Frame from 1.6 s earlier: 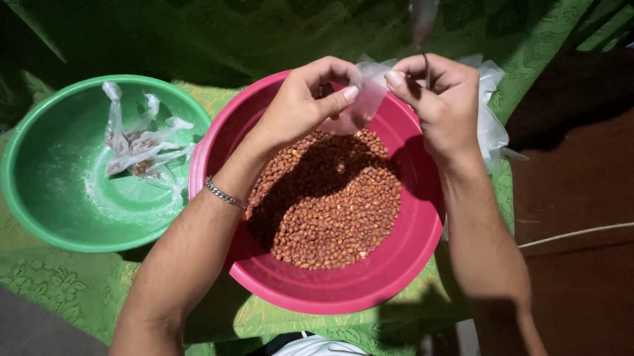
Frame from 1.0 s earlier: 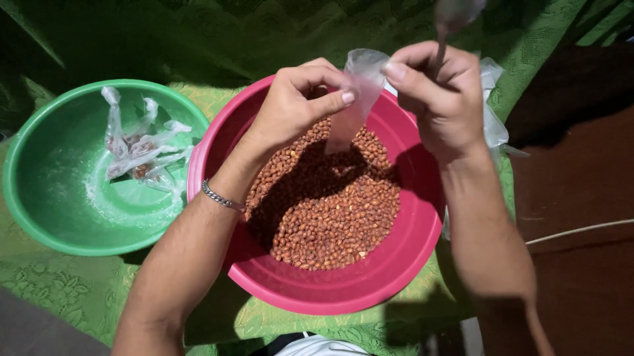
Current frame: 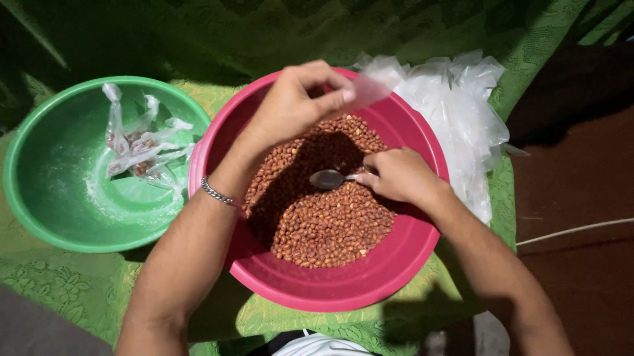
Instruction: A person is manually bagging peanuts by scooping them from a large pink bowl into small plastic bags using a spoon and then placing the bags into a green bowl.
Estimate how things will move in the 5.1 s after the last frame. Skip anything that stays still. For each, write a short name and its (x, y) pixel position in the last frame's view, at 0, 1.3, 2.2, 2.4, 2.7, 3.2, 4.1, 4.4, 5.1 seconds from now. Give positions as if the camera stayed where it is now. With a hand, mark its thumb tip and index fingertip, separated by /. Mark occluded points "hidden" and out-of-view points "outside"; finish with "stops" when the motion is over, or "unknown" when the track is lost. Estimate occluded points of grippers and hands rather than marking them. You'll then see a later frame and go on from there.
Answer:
small clear plastic bag: (365, 91) (357, 85) (358, 153) (363, 151) (353, 145) (335, 121) (344, 112) (350, 124) (368, 129)
left hand: (353, 97)/(351, 97) (341, 94)/(328, 116) (359, 126)/(346, 111) (364, 132)/(368, 127) (344, 146)/(336, 142) (337, 115)/(335, 114) (346, 111)/(347, 109) (350, 113)/(353, 108) (355, 120)/(362, 104)
right hand: (356, 179)/(369, 176) (395, 67)/(488, 13) (357, 103)/(352, 109) (352, 109)/(354, 108) (343, 120)/(340, 112) (340, 117)/(336, 107) (341, 113)/(344, 99) (346, 117)/(348, 111) (361, 112)/(358, 112)

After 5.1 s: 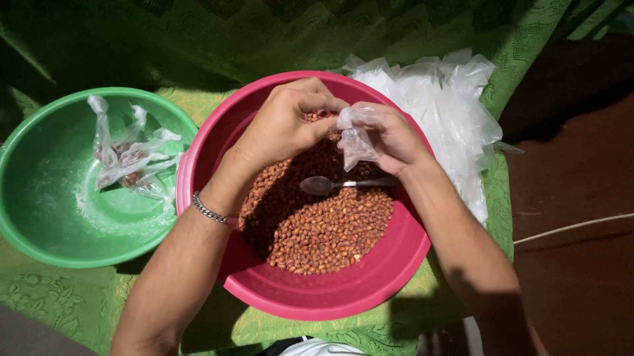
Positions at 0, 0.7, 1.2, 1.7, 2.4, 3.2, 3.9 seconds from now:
small clear plastic bag: (356, 136) (344, 139) (265, 95) (60, 167) (115, 178) stops
left hand: (343, 127)/(350, 110) (313, 103)/(316, 97) (244, 80)/(249, 75) (37, 154)/(37, 149) (358, 114)/(354, 109) (334, 118)/(335, 103) (333, 113)/(334, 100)
right hand: (351, 118)/(347, 118) (338, 139)/(357, 141) (329, 146)/(332, 133) (326, 156)/(327, 147) (355, 144)/(343, 139) (394, 68)/(393, 54) (414, 47)/(397, 17)

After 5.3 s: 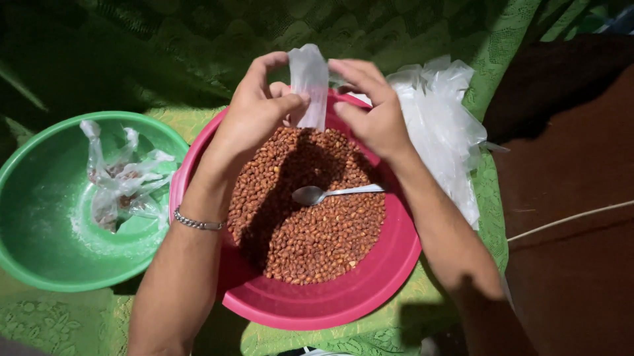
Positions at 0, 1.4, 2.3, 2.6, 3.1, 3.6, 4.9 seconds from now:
metal spoon: (337, 192) (337, 192) (334, 192) (333, 193) (335, 148) (343, 183) (386, 170)
small clear plastic bag: (309, 87) (312, 102) (304, 107) (289, 123) (261, 153) (307, 148) (296, 186)
left hand: (304, 97)/(290, 59) (319, 100)/(299, 104) (302, 100)/(312, 97) (306, 85)/(295, 100) (275, 149)/(273, 145) (312, 145)/(306, 138) (330, 167)/(324, 168)
right hand: (340, 103)/(332, 64) (317, 115)/(310, 112) (350, 193)/(355, 184) (349, 195)/(354, 193) (352, 158)/(352, 153) (350, 184)/(355, 180) (400, 170)/(402, 165)

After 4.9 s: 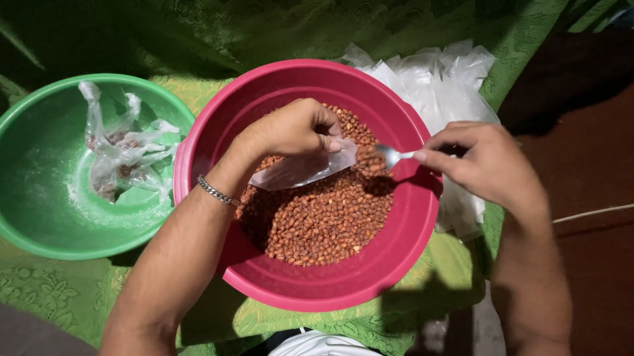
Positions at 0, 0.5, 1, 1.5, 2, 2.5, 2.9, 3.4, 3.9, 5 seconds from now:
metal spoon: (404, 155) (402, 146) (396, 154) (397, 149) (392, 153) (387, 148) (394, 140) (396, 137) (396, 130) (402, 123)
small clear plastic bag: (305, 167) (306, 171) (302, 171) (304, 173) (305, 174) (304, 171) (304, 165) (301, 169) (296, 166) (320, 100)
left hand: (343, 149)/(336, 150) (341, 158)/(338, 155) (342, 154)/(338, 153) (345, 156)/(337, 161) (337, 151)/(341, 156) (340, 146)/(343, 153) (334, 138)/(342, 145) (350, 133)/(343, 139) (351, 125)/(344, 130) (316, 54)/(313, 54)
right hand: (417, 157)/(418, 152) (411, 146)/(418, 145) (406, 154)/(411, 151) (407, 147)/(415, 146) (400, 150)/(411, 151) (389, 148)/(405, 142) (400, 139)/(416, 132) (400, 137)/(420, 126) (404, 132)/(427, 139) (409, 124)/(423, 122)

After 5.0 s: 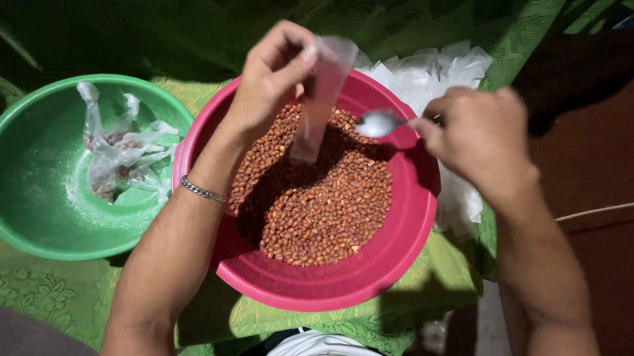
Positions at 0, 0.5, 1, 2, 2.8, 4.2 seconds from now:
metal spoon: (401, 123) (347, 170) (349, 164) stops
small clear plastic bag: (320, 99) (307, 84) (321, 102) (343, 102) (342, 96) (342, 136)
left hand: (317, 53)/(313, 54) (298, 38)/(293, 41) (332, 69)/(330, 69) (344, 88)/(346, 120) (338, 102)/(318, 124) (350, 129)/(358, 124)
right hand: (408, 124)/(422, 121) (350, 170)/(361, 165) (331, 111)/(328, 116) (367, 61)/(357, 64) (345, 116)/(345, 49) (349, 98)/(339, 96)

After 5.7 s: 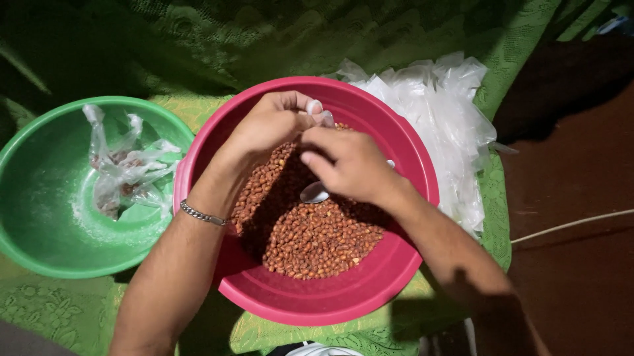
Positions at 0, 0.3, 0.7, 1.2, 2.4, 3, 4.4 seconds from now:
small clear plastic bag: (321, 119) (320, 118) (335, 129) (343, 136) (331, 149) (133, 106) (113, 141)
left hand: (327, 117)/(325, 113) (327, 118)/(329, 116) (326, 97)/(333, 107) (337, 125)/(341, 108) (306, 109)/(308, 99) (97, 98)/(87, 83) (315, 131)/(315, 123)
right hand: (308, 159)/(300, 149) (322, 126)/(323, 115) (337, 112)/(338, 120) (339, 118)/(343, 124) (324, 150)/(340, 158) (317, 143)/(317, 137) (382, 98)/(386, 90)

